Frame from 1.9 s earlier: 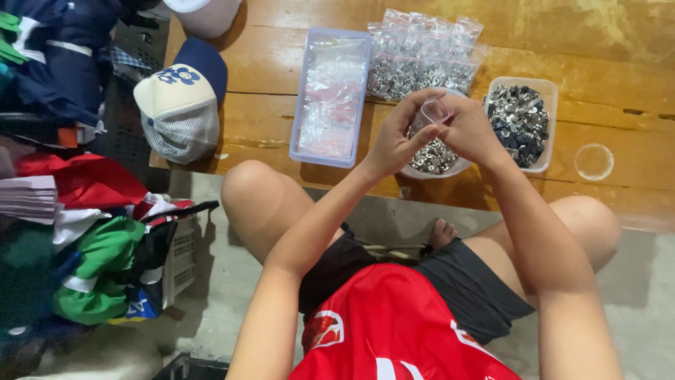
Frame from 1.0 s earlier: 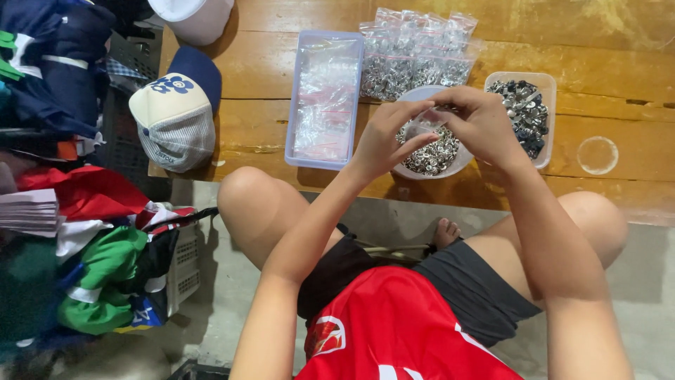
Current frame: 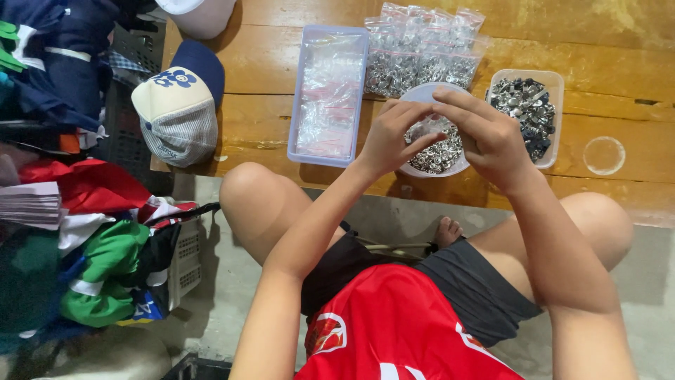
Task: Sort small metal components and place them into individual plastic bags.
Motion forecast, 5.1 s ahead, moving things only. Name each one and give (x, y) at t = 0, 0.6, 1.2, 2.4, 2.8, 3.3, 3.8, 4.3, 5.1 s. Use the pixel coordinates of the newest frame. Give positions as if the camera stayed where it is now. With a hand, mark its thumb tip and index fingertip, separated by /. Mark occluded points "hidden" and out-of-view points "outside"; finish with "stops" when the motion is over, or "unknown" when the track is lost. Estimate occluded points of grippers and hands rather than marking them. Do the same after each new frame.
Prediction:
small clear zip bag: (425, 127) (427, 127) (433, 123) (406, 100) (414, 107) (411, 109) (404, 109) (416, 118) (412, 115)
left hand: (444, 136)/(441, 106) (446, 136)/(445, 106) (432, 128)/(443, 97) (414, 99)/(419, 88) (412, 96)/(441, 80) (415, 103)/(439, 70) (397, 111)/(416, 83) (439, 124)/(436, 83) (435, 129)/(421, 93)
right hand: (454, 112)/(431, 106) (483, 89)/(469, 77) (432, 150)/(425, 107) (396, 161)/(401, 131) (405, 153)/(404, 139) (425, 132)/(422, 138) (412, 139)/(413, 137) (413, 153)/(414, 152) (413, 141)/(407, 139)

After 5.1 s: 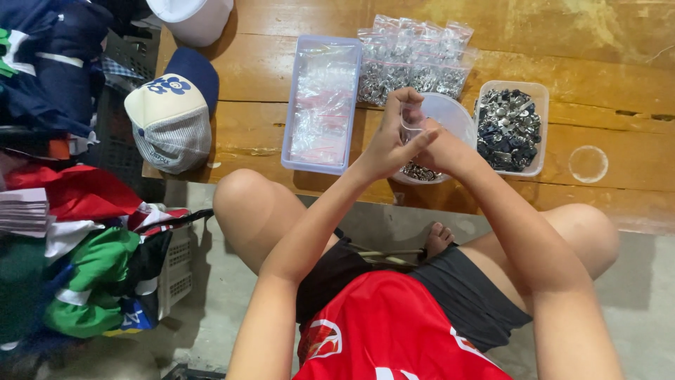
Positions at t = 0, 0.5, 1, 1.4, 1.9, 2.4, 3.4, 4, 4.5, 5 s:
small clear zip bag: (411, 120) (404, 115) (407, 114) (418, 125) (422, 126) (420, 132) (417, 116) (426, 108) (382, 101) (395, 112)
left hand: (433, 134)/(420, 99) (416, 113)/(420, 101) (426, 117)/(420, 89) (440, 128)/(433, 103) (444, 132)/(437, 101) (447, 135)/(443, 91) (437, 119)/(423, 72) (444, 131)/(410, 71) (399, 103)/(410, 95) (405, 117)/(421, 82)
right hand: (410, 147)/(404, 144) (413, 148)/(417, 151) (412, 116)/(403, 107) (452, 105)/(447, 85) (439, 114)/(431, 109) (443, 121)/(423, 113) (467, 114)/(453, 83) (429, 136)/(435, 114) (401, 163)/(399, 129) (411, 170)/(414, 157)

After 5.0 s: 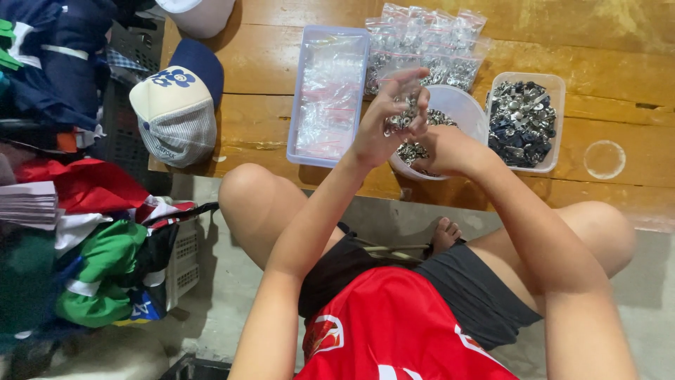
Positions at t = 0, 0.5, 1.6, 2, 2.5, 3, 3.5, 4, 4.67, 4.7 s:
small clear zip bag: (400, 103) (400, 111) (421, 118) (422, 120) (421, 122) (422, 125) (424, 118) (422, 100) (403, 106) (402, 107)
pinch of silver metal snaps: hidden hidden (471, 94) (451, 106) hidden hidden hidden hidden hidden hidden
left hand: (410, 108)/(428, 72) (388, 86)/(426, 80) (441, 127)/(437, 103) (443, 127)/(441, 102) (442, 128)/(442, 102) (440, 129)/(440, 111) (431, 110)/(440, 78) (428, 119)/(427, 91) (393, 99)/(417, 75) (389, 96)/(417, 75)
right hand: (417, 164)/(419, 150) (410, 160)/(403, 156) (472, 100)/(467, 79) (457, 107)/(446, 90) (453, 106)/(429, 105) (442, 111)/(419, 100) (425, 146)/(416, 131) (416, 127)/(421, 124) (420, 159)/(413, 157) (419, 156)/(411, 155)

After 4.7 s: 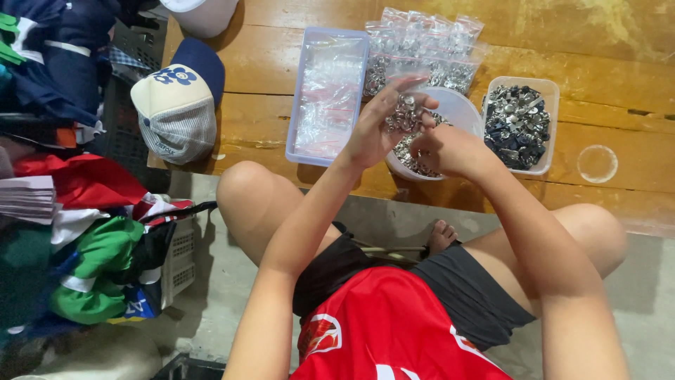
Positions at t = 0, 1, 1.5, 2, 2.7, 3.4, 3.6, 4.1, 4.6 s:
small clear zip bag: (405, 109) (428, 119) (431, 118) (418, 110) (427, 109) (443, 96) (459, 47) (402, 72) (399, 82)
left hand: (392, 98)/(419, 78) (433, 130)/(443, 101) (431, 124)/(443, 103) (405, 97)/(423, 73) (427, 125)/(421, 81) (411, 101)/(397, 60) (360, 62)/(352, 42) (348, 55)/(350, 44) (352, 59)/(354, 51)
right hand: (419, 159)/(412, 158) (456, 97)/(449, 94) (461, 108)/(448, 97) (413, 132)/(415, 98) (416, 135)/(430, 109) (446, 97)/(447, 94) (464, 46)/(469, 45) (409, 73)/(415, 68) (407, 80)/(404, 75)

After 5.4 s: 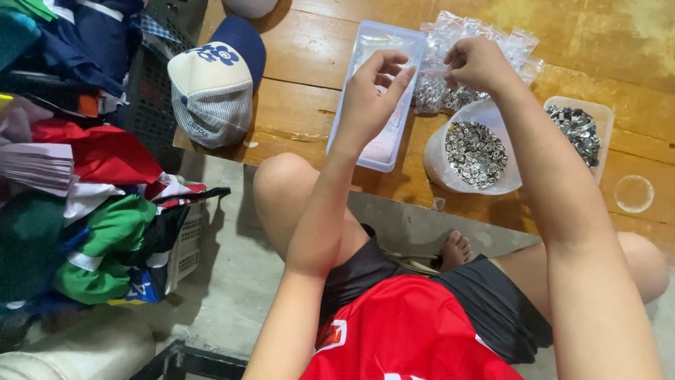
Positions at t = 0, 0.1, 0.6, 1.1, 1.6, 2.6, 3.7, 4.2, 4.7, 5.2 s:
small clear zip bag: hidden hidden hidden hidden (375, 100) (485, 149) (480, 152) (481, 168) (482, 168) (478, 155)
left hand: (411, 71)/(408, 64) (403, 78)/(393, 70) (396, 91)/(377, 83) (384, 104)/(368, 117) (378, 104)/(378, 96) (479, 148)/(489, 143) (463, 134)/(469, 107) (498, 193)/(509, 147) (496, 198)/(508, 143) (491, 177)/(499, 130)
right hand: (445, 78)/(445, 69) (442, 76)/(445, 73) (443, 76)/(444, 79) (496, 54)/(498, 32) (550, 136)/(559, 113) (500, 173)/(496, 147) (501, 158)/(512, 136) (489, 165)/(505, 131) (491, 163)/(502, 133) (504, 158)/(496, 143)

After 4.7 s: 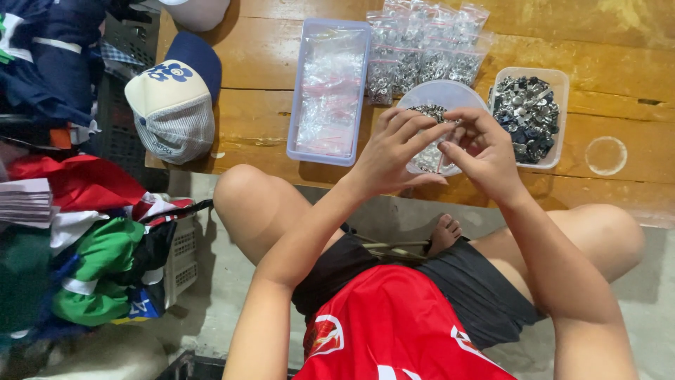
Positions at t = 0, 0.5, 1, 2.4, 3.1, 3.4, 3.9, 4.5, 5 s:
small clear zip bag: (432, 152) (425, 140) (436, 148) (436, 129) (437, 126) (435, 125) (438, 130) (453, 137) (449, 138)
left hand: (450, 180)/(449, 125) (440, 161)/(436, 114) (450, 170)/(453, 135) (424, 138)/(428, 134) (432, 142)/(437, 136) (427, 136)/(427, 123) (424, 138)/(433, 129) (445, 159)/(453, 126) (442, 159)/(452, 127)
right hand: (442, 146)/(448, 114) (452, 140)/(444, 126) (442, 138)/(440, 135) (447, 137)/(447, 133) (438, 141)/(435, 140) (450, 128)/(456, 122) (457, 131)/(457, 124) (441, 138)/(446, 118) (442, 141)/(444, 115)

